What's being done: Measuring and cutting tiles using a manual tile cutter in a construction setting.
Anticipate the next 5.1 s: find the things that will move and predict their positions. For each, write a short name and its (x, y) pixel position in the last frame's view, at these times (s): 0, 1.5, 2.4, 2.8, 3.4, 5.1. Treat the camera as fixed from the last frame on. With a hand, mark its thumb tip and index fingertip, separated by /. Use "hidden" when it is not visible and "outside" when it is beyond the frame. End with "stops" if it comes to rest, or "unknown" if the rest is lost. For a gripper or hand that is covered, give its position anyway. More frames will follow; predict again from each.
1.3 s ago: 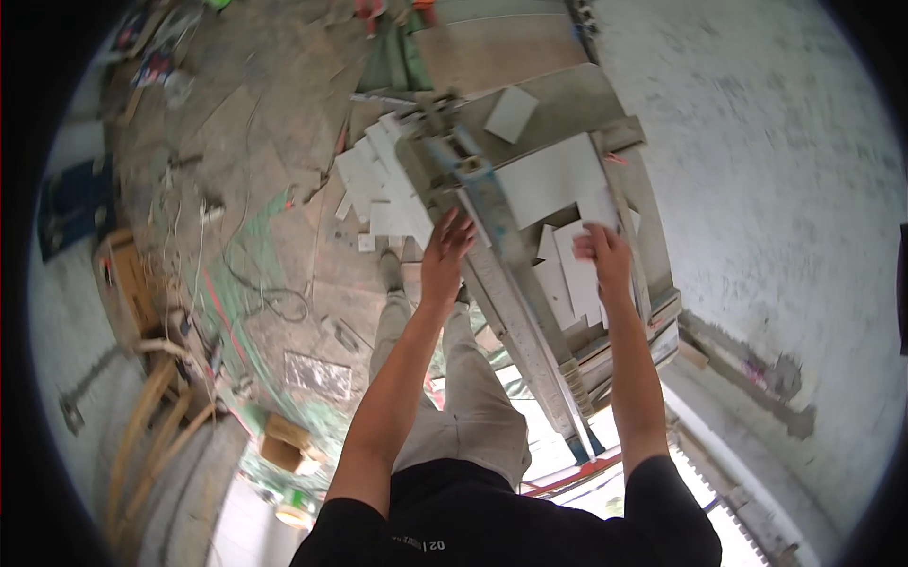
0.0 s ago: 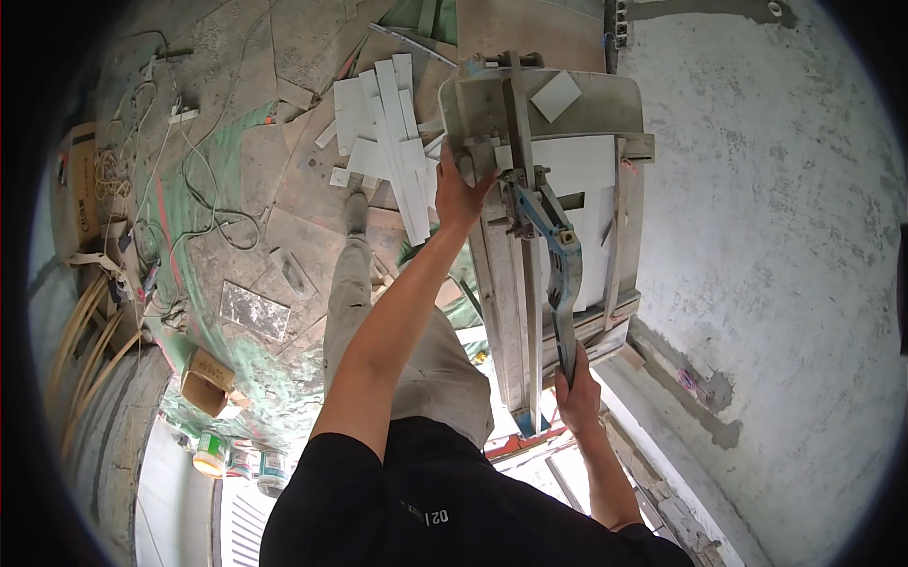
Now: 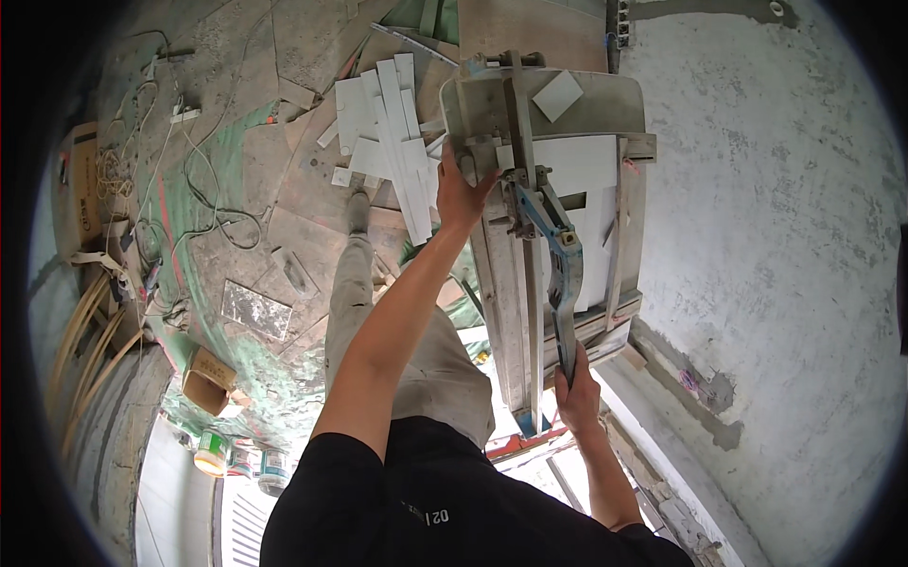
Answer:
blue tile cutter lever handle: (565, 266) (567, 278) (563, 195) (564, 205) (565, 190) hidden
light grey rectangular tile: (570, 164) (570, 164) (570, 164) (570, 164) (570, 164) (673, 436)
left hand: (499, 173)/(448, 136) (499, 175)/(445, 136) (507, 205)/(452, 170) (508, 202)/(452, 168) (506, 203)/(452, 170) (341, 195)/(337, 202)
right hand: (559, 371)/(579, 342) (556, 374)/(574, 351) (562, 314)/(586, 280) (550, 318)/(574, 289) (560, 313)/(580, 288) (660, 442)/(648, 435)

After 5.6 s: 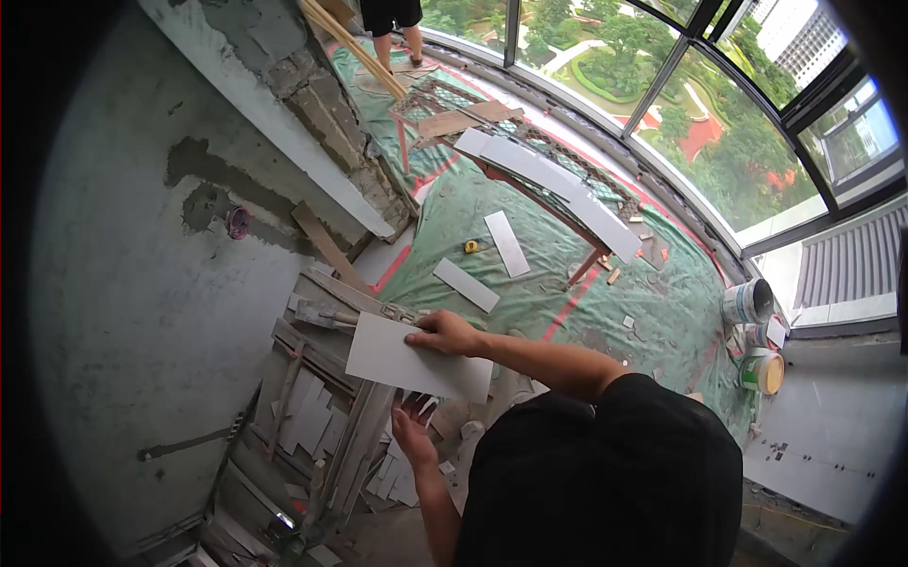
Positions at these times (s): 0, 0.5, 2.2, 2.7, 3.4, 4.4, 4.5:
light grey rectangular tile: (418, 359) (479, 272) (617, 208) (617, 208) hidden hidden hidden
light grey rectangular tile: (532, 167) (532, 167) (526, 157) (530, 161) (408, 490) outside outside
left hand: (396, 412)/(403, 390) (476, 279)/(478, 279) (515, 309)/(509, 314) (535, 338)/(527, 346) (443, 448)/(444, 437) (490, 525)/(498, 520) (478, 536)/(486, 532)
right hand: (410, 339)/(421, 342) (512, 306)/(505, 248) (563, 191)/(567, 183) (548, 156)/(555, 163) (434, 402)/(442, 397) (382, 497)/(377, 498) (411, 506)/(408, 503)

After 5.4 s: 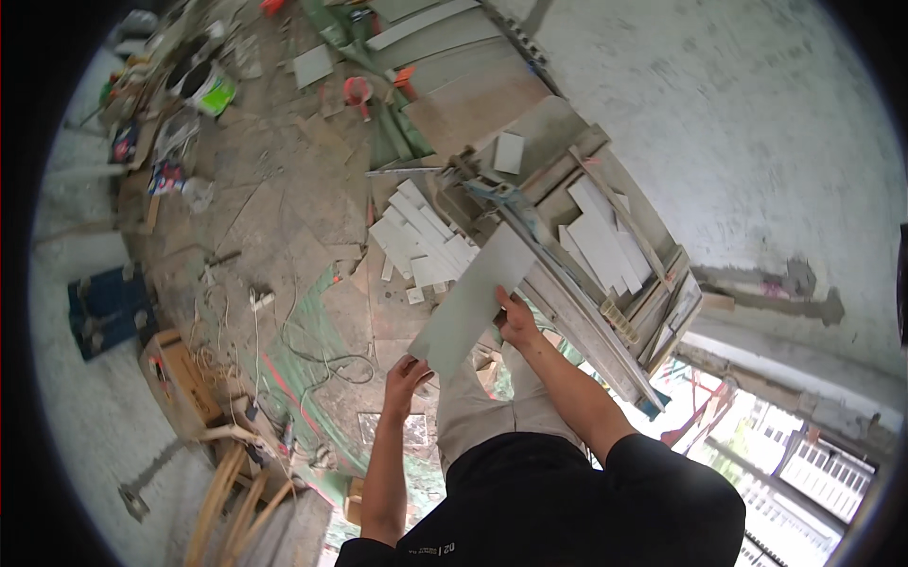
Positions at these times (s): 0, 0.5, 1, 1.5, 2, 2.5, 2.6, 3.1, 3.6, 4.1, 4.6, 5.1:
blue tile cutter lever handle: (550, 252) (550, 252) (550, 252) (550, 252) (550, 252) (550, 252) (550, 252) (537, 222) (581, 269) (582, 271) (565, 252) (542, 227)
light grey rectangular tile: (472, 301) (495, 249) (525, 210) (531, 209) (534, 207) (536, 206) (537, 204) (546, 195) (539, 205) (537, 202) (539, 201) (550, 192)
left hand: (421, 362)/(423, 355) (427, 299)/(428, 290) (446, 268)/(446, 265) (447, 261)/(449, 256) (452, 259)/(454, 255) (457, 263)/(459, 261) (459, 262)/(461, 263) (475, 252)/(477, 255) stops
right hand: (499, 287)/(490, 285) (513, 343)/(508, 338) (550, 209)/(546, 213) (553, 207)/(550, 209) (559, 205)/(555, 205) (569, 208)/(563, 209) (576, 221)/(568, 223) (588, 292)/(587, 248) (627, 340)/(628, 302) (622, 342)/(624, 307) (610, 325)/(611, 289) (592, 296)/(593, 264)

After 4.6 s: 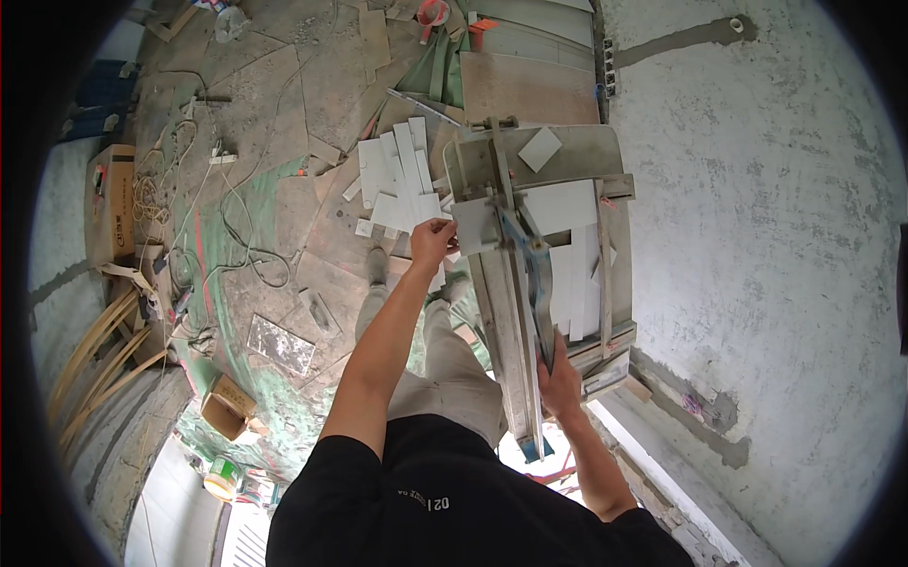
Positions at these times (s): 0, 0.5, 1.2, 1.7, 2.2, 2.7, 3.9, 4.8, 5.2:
blue tile cutter lever handle: (539, 272) (534, 237) (534, 235) (534, 276) (534, 276) (534, 276) hidden hidden hidden
light grey rectangular tile: (539, 210) (555, 209) (556, 208) (545, 208) (545, 208) (542, 208) (518, 495) (525, 510) (523, 500)
small square tile offcut: hidden hidden (475, 226) (416, 273) (555, 316) (560, 316) (560, 316) hidden hidden
left hand: (454, 223)/(455, 227) (457, 222)/(457, 225) (457, 223)/(452, 223) (395, 279)/(391, 268) (542, 294)/(542, 284) (438, 279)/(435, 272) (525, 473)/(517, 447) (490, 480)/(484, 470) (492, 474)/(488, 464)
right hand: (540, 361)/(559, 329) (540, 327)/(558, 298) (534, 315)/(549, 310) (562, 261)/(548, 260) (558, 315)/(556, 311) (534, 219)/(527, 221) (509, 487)/(541, 478) (506, 504)/(518, 510) (508, 495)/(521, 501)

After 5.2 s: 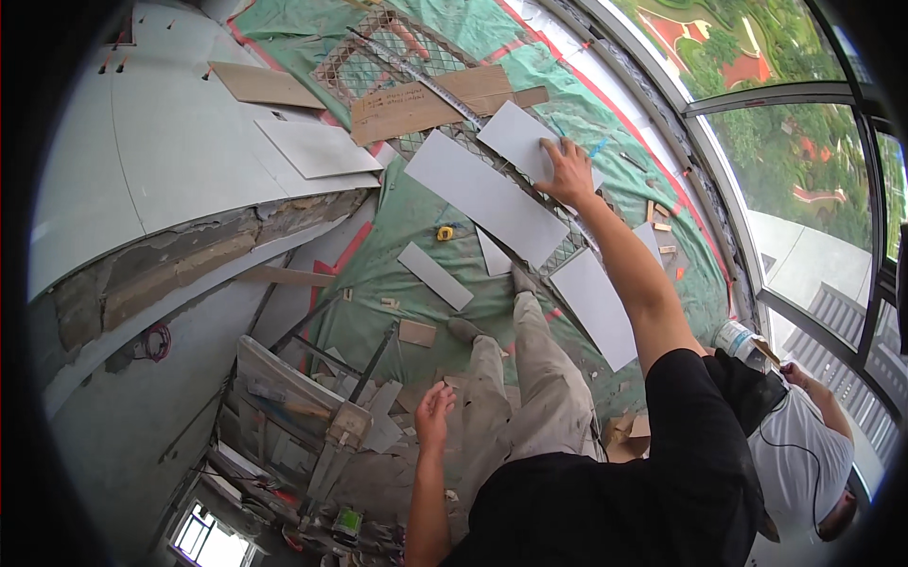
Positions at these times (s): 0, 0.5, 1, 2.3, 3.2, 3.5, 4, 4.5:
left hand: (441, 391)/(442, 383) (429, 393)/(431, 388) (444, 428)/(442, 421) (481, 442)/(482, 436) (465, 434)/(465, 428) (453, 437)/(453, 431) (470, 442)/(471, 436) (456, 454)/(453, 446)
right hand: (541, 186)/(544, 139) (570, 222)/(587, 201) (571, 314)/(587, 272) (567, 237)/(572, 238) (513, 243)/(511, 224) (511, 248)/(510, 230) (512, 248)/(510, 231) (519, 309)/(522, 310)

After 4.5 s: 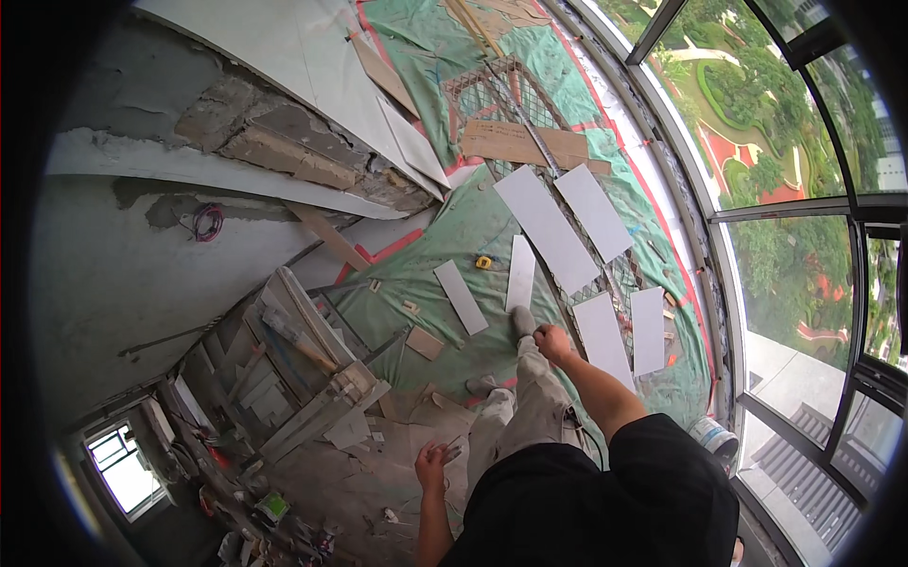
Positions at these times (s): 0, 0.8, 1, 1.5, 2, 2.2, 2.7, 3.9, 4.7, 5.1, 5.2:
metal guide bar with red knobs: hidden (244, 372) (244, 372) (244, 372) (244, 377) (253, 372) (257, 369) (271, 358) (267, 361) stops
left hand: (438, 447)/(436, 441) (446, 466)/(448, 459) (421, 481)/(426, 477) (291, 498)/(295, 491) (226, 418)/(222, 410) (229, 398)/(225, 386) (234, 405)/(228, 401) (233, 408)/(231, 405) (226, 413)/(216, 407) (257, 393)/(245, 380) (259, 390)/(246, 377)
right hand: (537, 333)/(538, 336) (522, 329)/(527, 334) (465, 361)/(476, 362) (324, 393)/(331, 387) (266, 341)/(260, 326) (268, 340)/(263, 329) (277, 342)/(265, 329) stops

